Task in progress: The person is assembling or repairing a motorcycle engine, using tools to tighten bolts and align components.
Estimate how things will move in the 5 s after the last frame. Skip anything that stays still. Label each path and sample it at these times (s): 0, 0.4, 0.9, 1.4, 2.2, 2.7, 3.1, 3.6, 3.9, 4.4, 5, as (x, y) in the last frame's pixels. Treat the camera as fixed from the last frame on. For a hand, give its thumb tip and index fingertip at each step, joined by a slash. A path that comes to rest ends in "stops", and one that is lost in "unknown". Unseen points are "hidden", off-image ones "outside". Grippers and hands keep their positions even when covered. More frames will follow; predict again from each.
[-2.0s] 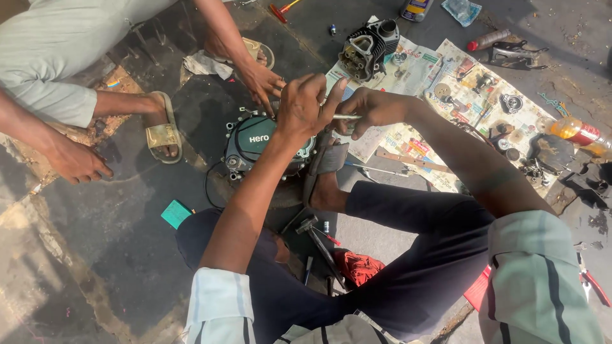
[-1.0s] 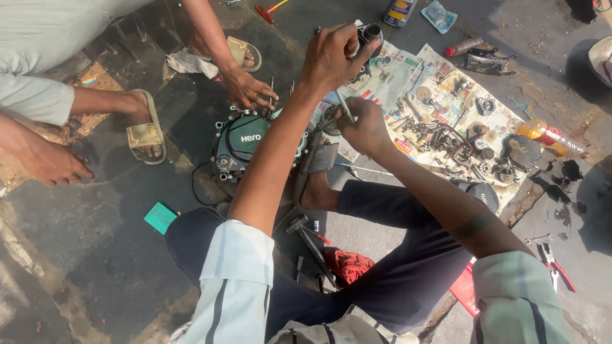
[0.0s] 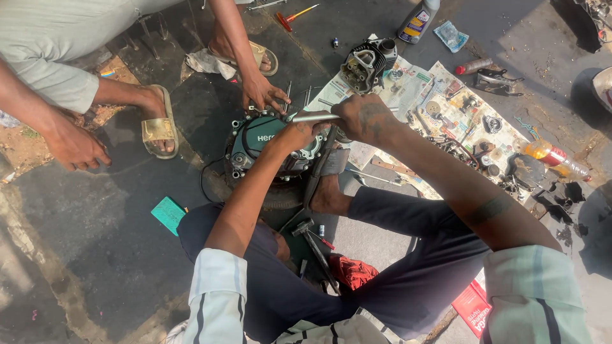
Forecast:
silver T-handle socket wrench: (333, 117) (346, 98) (321, 98) (330, 102) (349, 89) (349, 117) (350, 109) (340, 95) (344, 71) (319, 96) (324, 100)
left hand: (329, 122)/(330, 115) (326, 117)/(330, 111) (311, 79)/(315, 81) (324, 61)/(314, 74) (383, 45)/(375, 36) (355, 118)/(320, 97) (360, 137)/(341, 113) (345, 120)/(337, 106) (340, 102)/(337, 78) (297, 118)/(304, 94) (295, 103)/(301, 92)
right hand: (335, 118)/(340, 115) (347, 103)/(350, 104) (330, 107)/(340, 96) (336, 127)/(329, 121) (338, 105)/(340, 91) (333, 116)/(341, 97) (352, 126)/(347, 91) (342, 96)/(337, 84) (342, 82)/(343, 67) (326, 96)/(324, 99) (323, 96)/(314, 98)

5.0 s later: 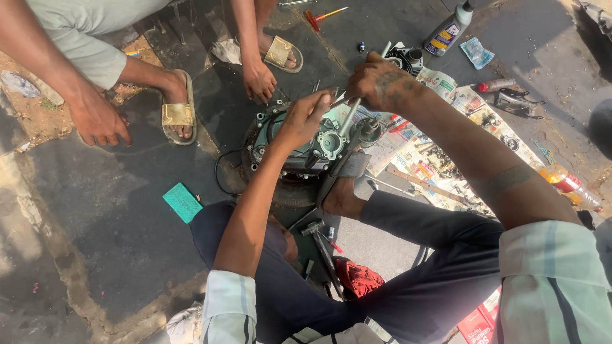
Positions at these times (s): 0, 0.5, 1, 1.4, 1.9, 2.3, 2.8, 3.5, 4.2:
silver T-handle socket wrench: (358, 101) (342, 104) (333, 91) (337, 89) (345, 116) (336, 102) (340, 83) (390, 134) (365, 238)
left hand: (330, 101)/(337, 91) (329, 86)/(321, 97) (328, 49)/(320, 46) (350, 29)/(344, 20) (360, 153)/(333, 113) (361, 134)/(337, 108) (344, 113)/(338, 88) (362, 233)/(364, 225) (373, 275)/(363, 263)
right hand: (358, 97)/(348, 98) (334, 119)/(345, 94) (333, 116)/(325, 101) (328, 108)/(338, 72) (344, 139)/(330, 101) (343, 105)/(340, 95) (337, 90)/(343, 80) (382, 119)/(404, 136) (364, 218)/(375, 224)

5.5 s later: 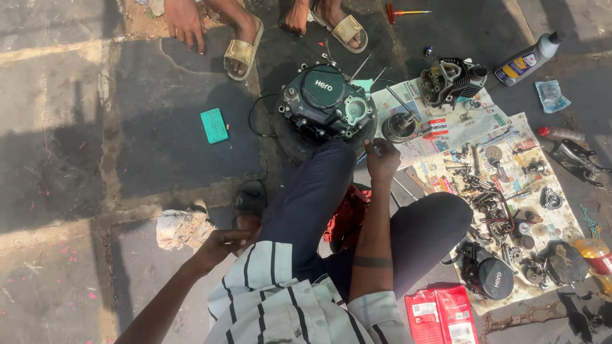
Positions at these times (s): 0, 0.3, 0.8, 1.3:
left hand: (242, 250)/(249, 247) (242, 256)/(249, 253) (252, 272)/(259, 267) (234, 268)/(243, 260)

